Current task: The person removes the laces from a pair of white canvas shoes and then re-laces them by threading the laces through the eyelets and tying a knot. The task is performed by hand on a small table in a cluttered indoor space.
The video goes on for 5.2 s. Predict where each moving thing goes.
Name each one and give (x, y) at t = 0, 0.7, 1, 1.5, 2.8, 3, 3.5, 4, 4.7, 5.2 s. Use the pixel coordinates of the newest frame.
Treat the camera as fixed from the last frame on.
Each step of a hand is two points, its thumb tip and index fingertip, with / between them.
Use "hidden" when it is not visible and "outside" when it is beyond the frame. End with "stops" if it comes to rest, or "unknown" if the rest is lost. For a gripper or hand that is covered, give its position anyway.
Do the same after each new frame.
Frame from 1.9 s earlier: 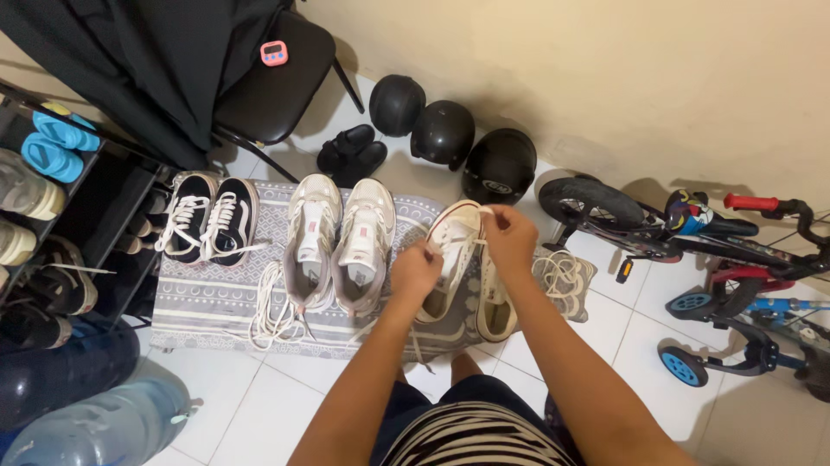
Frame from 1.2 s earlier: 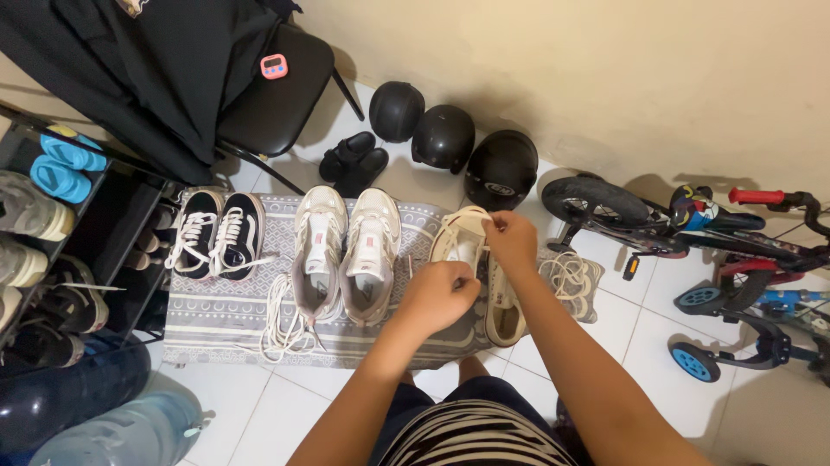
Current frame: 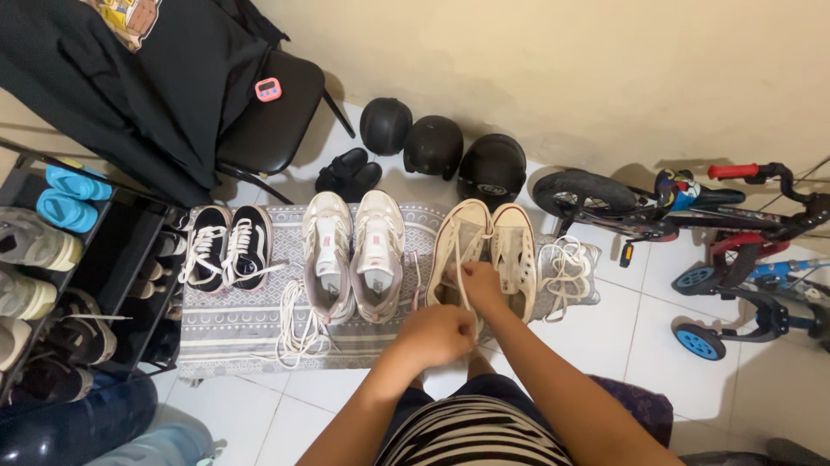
white canvas shoe with red trim: (459, 252) (459, 252) (459, 252) (459, 252) (460, 253) (455, 247) (442, 252) (442, 252) (446, 255) (451, 253)
white flat shoelace: (462, 282) (481, 282) (525, 232) (587, 206) (474, 234) (467, 235) (463, 232) (463, 230) (452, 234) (470, 234)
left hand: (470, 343)/(467, 339) (497, 326)/(496, 323) (524, 240)/(526, 250) (572, 192)/(586, 186) (464, 273)/(461, 261) (464, 261)/(456, 266) (447, 255)/(443, 259) (452, 258)/(448, 272) (448, 282)/(442, 275) (446, 294)/(441, 293)
right hand: (451, 268)/(455, 276) (483, 251)/(479, 266) (545, 215)/(545, 246) (660, 168)/(615, 190) (489, 233)/(485, 227) (479, 239)/(479, 234) (466, 232)/(469, 229) (464, 226)/(464, 226) (448, 225)/(454, 224) (479, 219)/(477, 221)

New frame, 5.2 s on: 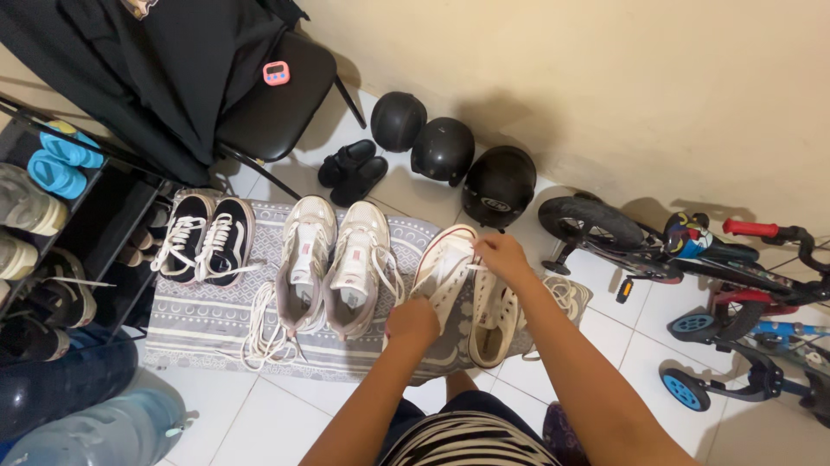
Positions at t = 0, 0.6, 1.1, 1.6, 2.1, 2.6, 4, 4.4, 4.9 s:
white flat shoelace: (464, 259) (420, 300) (398, 332) (444, 304) (492, 320) (523, 356) (434, 329) (424, 322) (426, 315)
left hand: (428, 319)/(424, 316) (385, 325)/(381, 348) (404, 321)/(408, 337) (412, 302)/(410, 301) (477, 338)/(482, 338) (481, 356)/(514, 355) (407, 354)/(406, 363) (427, 328)/(424, 336) (443, 292)/(433, 297)
right hand: (476, 245)/(475, 246) (457, 251)/(459, 238) (411, 335)/(399, 329) (465, 326)/(456, 311) (516, 298)/(504, 290) (554, 352)/(518, 312) (456, 267)/(462, 279) (456, 266)/(461, 279) (452, 283)/(458, 286)

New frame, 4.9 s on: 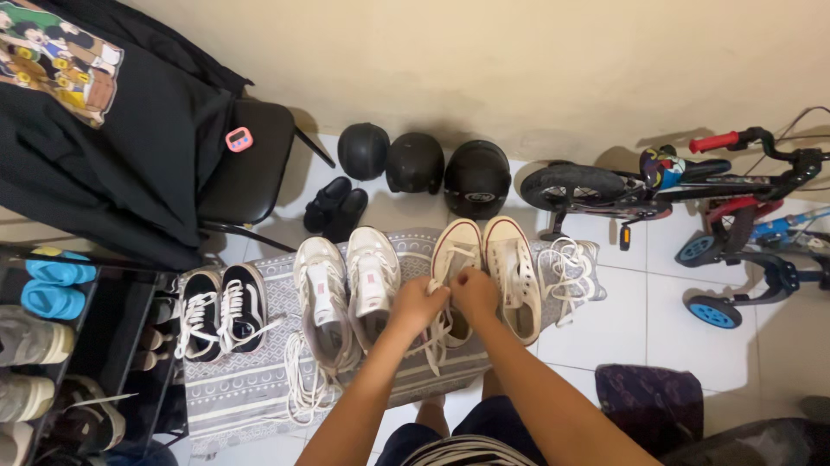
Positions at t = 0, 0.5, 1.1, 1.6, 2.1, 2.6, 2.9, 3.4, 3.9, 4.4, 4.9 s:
white flat shoelace: (438, 317) (441, 309) (449, 255) (467, 216) (476, 197) (462, 272) (461, 250) (458, 283) (456, 271) (450, 259) (448, 271)
left hand: (446, 290)/(439, 298) (446, 265)/(447, 279) (430, 206)/(441, 221) (442, 227)/(459, 223) (437, 273)/(438, 282) (444, 312)/(435, 298) (464, 272)/(465, 249) (364, 264)/(370, 277) (455, 279)/(441, 263) (434, 278)/(422, 278) (440, 281)/(433, 280)
right hand: (453, 280)/(460, 281) (454, 293)/(461, 292) (430, 299)/(438, 276) (463, 168)/(452, 205) (518, 106)/(500, 136) (475, 224)/(467, 250) (465, 231)/(446, 250) (565, 212)/(544, 224) (467, 275)/(472, 269) (467, 276)/(475, 276) (438, 321)/(441, 321)

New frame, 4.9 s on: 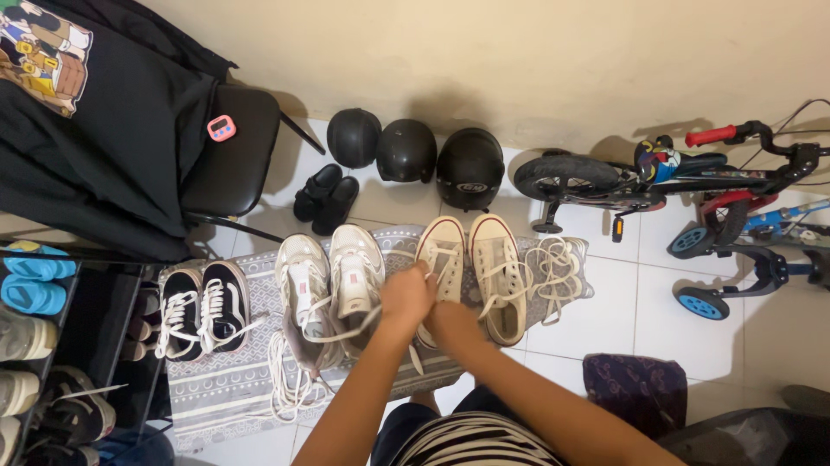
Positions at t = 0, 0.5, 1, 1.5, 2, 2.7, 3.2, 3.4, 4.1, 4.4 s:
white flat shoelace: (438, 269) (448, 274) (457, 288) (463, 275) (444, 288) (417, 314) (473, 335) (467, 331) (452, 329) (432, 298)
left hand: (430, 280)/(422, 278) (449, 292)/(444, 296) (433, 333)/(429, 329) (445, 300)/(431, 303) (414, 319)/(413, 320) (374, 350)/(345, 342) (453, 335)/(453, 329) (413, 325)/(412, 321) (430, 331)/(425, 335) (466, 320)/(466, 329)
right hand: (428, 320)/(432, 319) (457, 283)/(453, 300) (470, 281)/(461, 288) (487, 284)/(474, 288) (479, 275)/(466, 286) (493, 311)/(479, 325) (505, 345)/(499, 361) (549, 348)/(539, 366) (485, 332)/(485, 349) (461, 338)/(461, 351)

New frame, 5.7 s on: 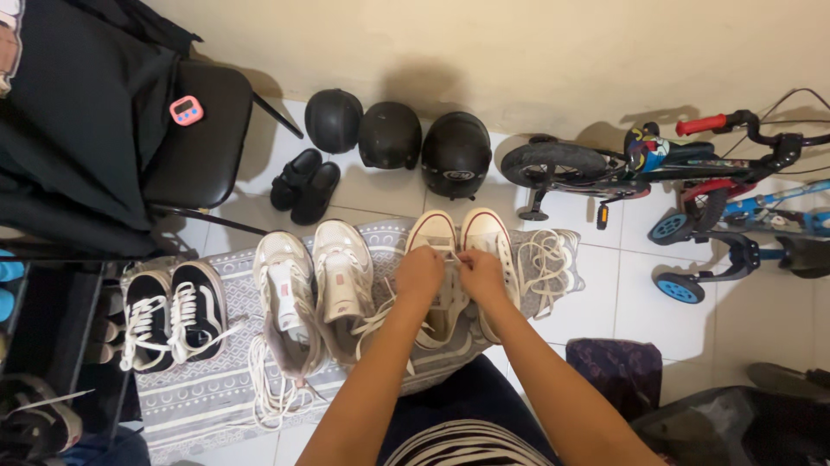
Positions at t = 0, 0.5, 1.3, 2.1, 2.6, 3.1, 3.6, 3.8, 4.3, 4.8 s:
white flat shoelace: (445, 258) (446, 253) (473, 252) (451, 261) (485, 274) (448, 253) (455, 262) (456, 259) (447, 253) (445, 252)
left hand: (439, 255)/(435, 260) (439, 253)/(434, 259) (427, 250)/(423, 262) (451, 269)/(449, 255) (429, 305)/(411, 290) (436, 299)/(433, 267) (428, 302)/(404, 284) (422, 301)/(404, 295) (446, 267)/(442, 261) (439, 256)/(430, 262)
right hand: (464, 263)/(460, 255) (462, 262)/(456, 257) (576, 235)/(558, 243) (467, 263)/(469, 264) (551, 306)/(553, 310) (459, 260)/(459, 255) (473, 276)/(479, 283) (483, 263)/(492, 262) (460, 256)/(461, 257) (456, 260)/(459, 261)

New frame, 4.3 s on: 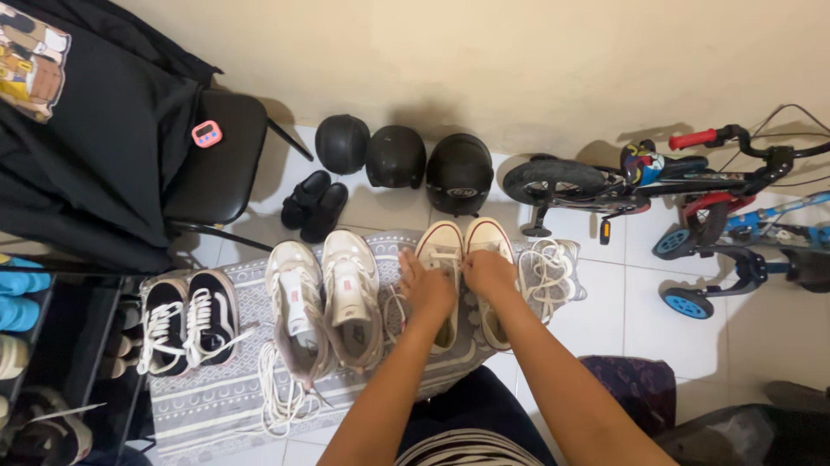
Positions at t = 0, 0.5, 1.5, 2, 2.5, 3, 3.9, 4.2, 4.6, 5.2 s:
white canvas shoe with red trim: (440, 282) (438, 282) (437, 287) (438, 295) (443, 293) (447, 302) (447, 300) (447, 300) (447, 300) (439, 287)
white flat shoelace: (453, 263) (450, 262) (469, 268) (449, 255) (414, 267) (413, 262) (433, 250) (428, 247) (431, 259) (431, 259)
left hand: (451, 275)/(447, 270) (444, 266)/(436, 272) (451, 273)/(450, 256) (434, 253)/(428, 255) (384, 254)/(399, 265) (349, 252)/(363, 245) (372, 278)/(370, 268) (350, 281)/(347, 273) (380, 281)/(375, 271) (427, 260)/(422, 266)
right hand: (464, 266)/(466, 266) (461, 270)/(464, 271) (495, 268)/(508, 266) (461, 236)/(466, 246) (451, 282)/(461, 267) (454, 266)/(452, 258) (493, 227)/(493, 214) (506, 216)/(506, 208) (484, 218)/(484, 212) (445, 269)/(447, 273)

